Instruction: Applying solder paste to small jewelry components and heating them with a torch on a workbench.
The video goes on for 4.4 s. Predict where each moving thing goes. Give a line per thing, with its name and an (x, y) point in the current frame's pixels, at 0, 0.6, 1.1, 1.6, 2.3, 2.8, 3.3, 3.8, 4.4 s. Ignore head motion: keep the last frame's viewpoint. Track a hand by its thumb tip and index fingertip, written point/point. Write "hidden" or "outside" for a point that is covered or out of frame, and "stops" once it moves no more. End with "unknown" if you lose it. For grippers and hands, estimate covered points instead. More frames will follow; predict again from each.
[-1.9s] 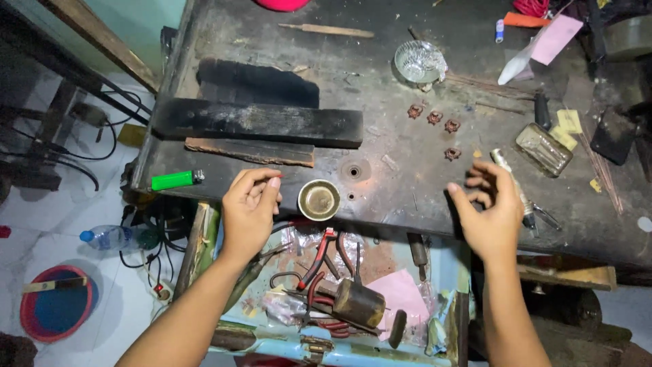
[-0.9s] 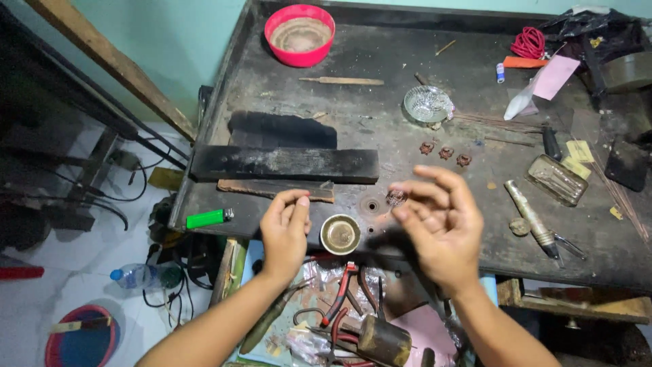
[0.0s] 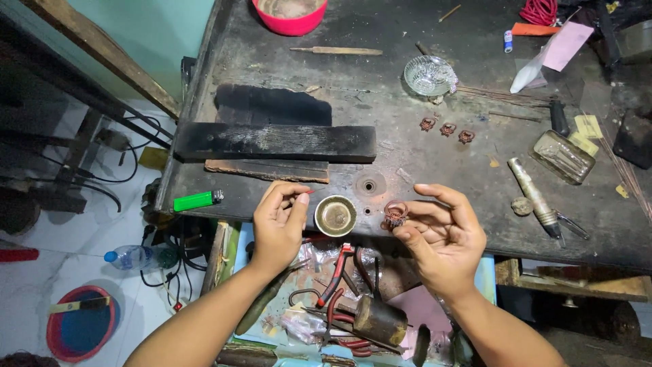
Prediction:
ornate copper ring: (394, 216) (392, 211) (387, 212) (390, 212) (394, 204) (391, 202) (390, 197) (381, 210) (376, 216)
thin red-handled applicator pick: (310, 192) (312, 193) (312, 193) (312, 195) (312, 195) (312, 195) (312, 203) (320, 211) (320, 208)
left hand: (303, 194)/(309, 191) (304, 194)/(310, 191) (305, 196)/(311, 191) (305, 196)/(310, 191) (305, 196)/(311, 191) (305, 195)/(310, 192) (305, 201)/(309, 198) (312, 211)/(315, 210) (312, 206)/(314, 208)
right hand: (402, 226)/(426, 188) (393, 223)/(422, 186) (386, 226)/(418, 189) (386, 221)/(419, 187) (388, 213)/(420, 181) (388, 211)/(418, 180) (386, 207)/(409, 179) (377, 218)/(390, 196) (376, 225)/(385, 207)

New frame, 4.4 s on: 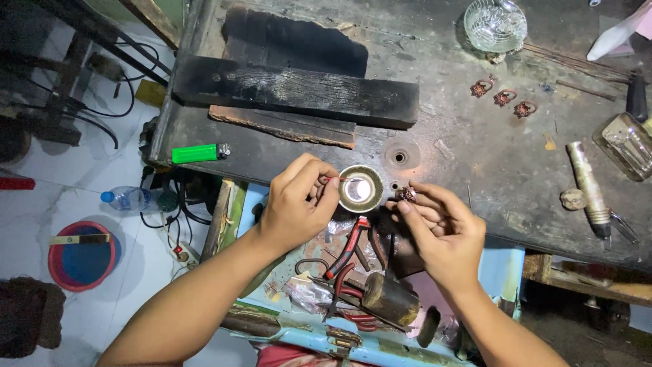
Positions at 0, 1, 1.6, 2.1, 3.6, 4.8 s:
thin red-handled applicator pick: (343, 179) (343, 180) (342, 179) (346, 186) hidden (368, 199)
right hand: (405, 204)/(417, 185) (397, 203)/(407, 184) (397, 204)/(407, 185) (397, 205)/(408, 187) (391, 208)/(403, 196) (391, 209)/(403, 195)

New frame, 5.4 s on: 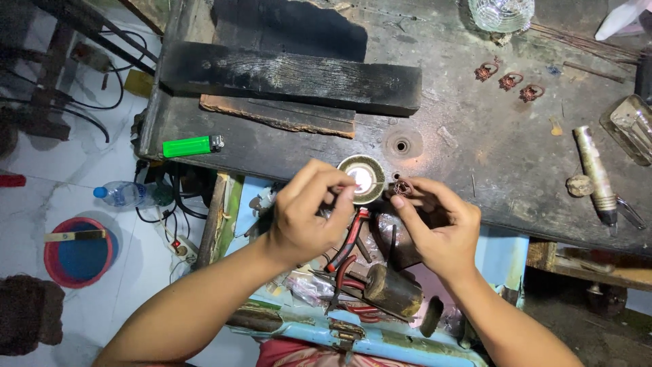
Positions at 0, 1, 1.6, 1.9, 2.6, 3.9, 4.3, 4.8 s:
thin red-handled applicator pick: (359, 186) (347, 170) (347, 171) (347, 168) (353, 178) (363, 186) (363, 186) (355, 184)
left hand: (351, 186)/(353, 187) (335, 169)/(338, 171) (336, 170)/(339, 173) (336, 168)/(339, 170) (342, 176)/(345, 180) (353, 184)/(357, 181) (352, 185)/(356, 182) (346, 181)/(350, 180)
right hand: (396, 197)/(406, 183) (408, 190)/(416, 171) (401, 193)/(410, 174) (401, 194)/(409, 175) (394, 197)/(405, 179) (389, 198)/(400, 189) stops

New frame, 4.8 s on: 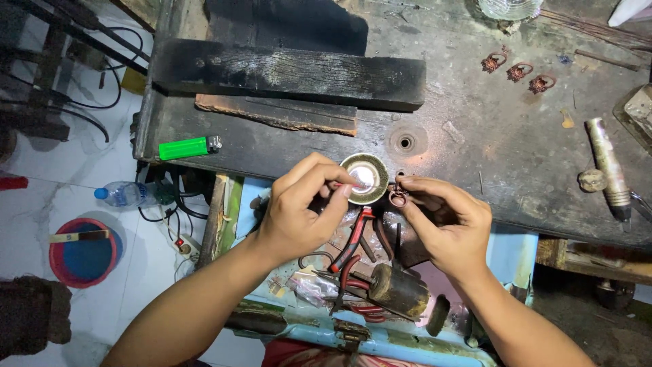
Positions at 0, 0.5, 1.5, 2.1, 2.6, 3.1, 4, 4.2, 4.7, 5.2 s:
thin red-handled applicator pick: (359, 187) (348, 171) (359, 183) (365, 187) (365, 186) (364, 186) (358, 181) (353, 176) stops
left hand: (348, 184)/(352, 182) (336, 169)/(339, 169) (344, 179)/(347, 183) (353, 182)/(355, 186) (354, 183)/(355, 187) (354, 181)/(356, 186) (346, 178)/(349, 182) (340, 173)/(345, 179) stops
right hand: (397, 196)/(406, 188) (405, 198)/(414, 179) (401, 196)/(412, 177) (402, 196)/(410, 179) (401, 196)/(408, 179) (401, 196)/(411, 179) (404, 195)/(412, 178) (406, 196)/(414, 177) (406, 201)/(418, 183) (406, 202)/(419, 185)

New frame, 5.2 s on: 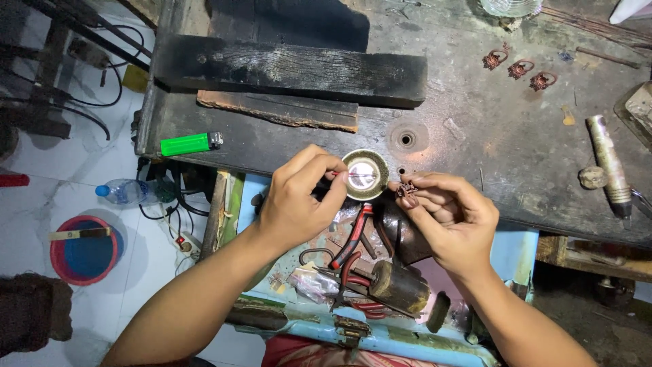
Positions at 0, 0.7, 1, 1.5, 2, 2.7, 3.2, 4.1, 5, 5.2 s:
ornate copper ring: (405, 191) (402, 193) (403, 193) (401, 194) (403, 194) (476, 278) (459, 268) (433, 253) (415, 223) (424, 219)
thin red-handled applicator pick: (351, 174) (371, 196) (361, 188) (349, 178) (344, 163) (342, 167) (344, 166) (346, 165) stops
left hand: (344, 173)/(346, 175) (357, 197)/(361, 195) unknown
right hand: (407, 198)/(420, 182) (405, 202)/(417, 187) (403, 204)/(416, 187) (397, 201)/(411, 188) (402, 208)/(414, 189) (483, 292)/(511, 226) unknown

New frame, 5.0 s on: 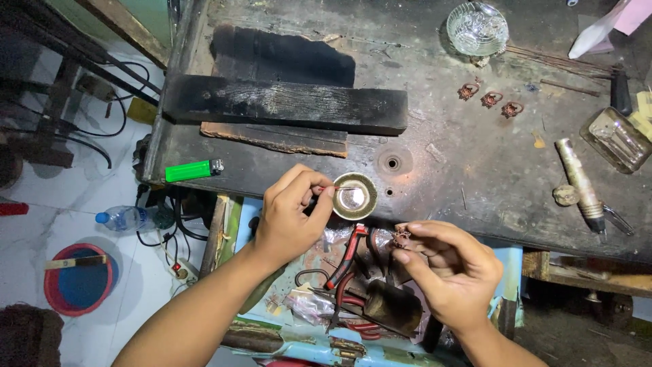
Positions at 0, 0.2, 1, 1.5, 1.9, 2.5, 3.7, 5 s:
ornate copper ring: (401, 238) (409, 234) (419, 200) (409, 192) (410, 192) (406, 193) (396, 194) (394, 195)
right hand: (399, 252)/(414, 235) (408, 249)/(416, 230) (412, 215)/(433, 198) (408, 206)/(423, 184) (410, 205)/(424, 185) (410, 206)/(423, 185) (398, 207)/(409, 190) (398, 207)/(408, 190)

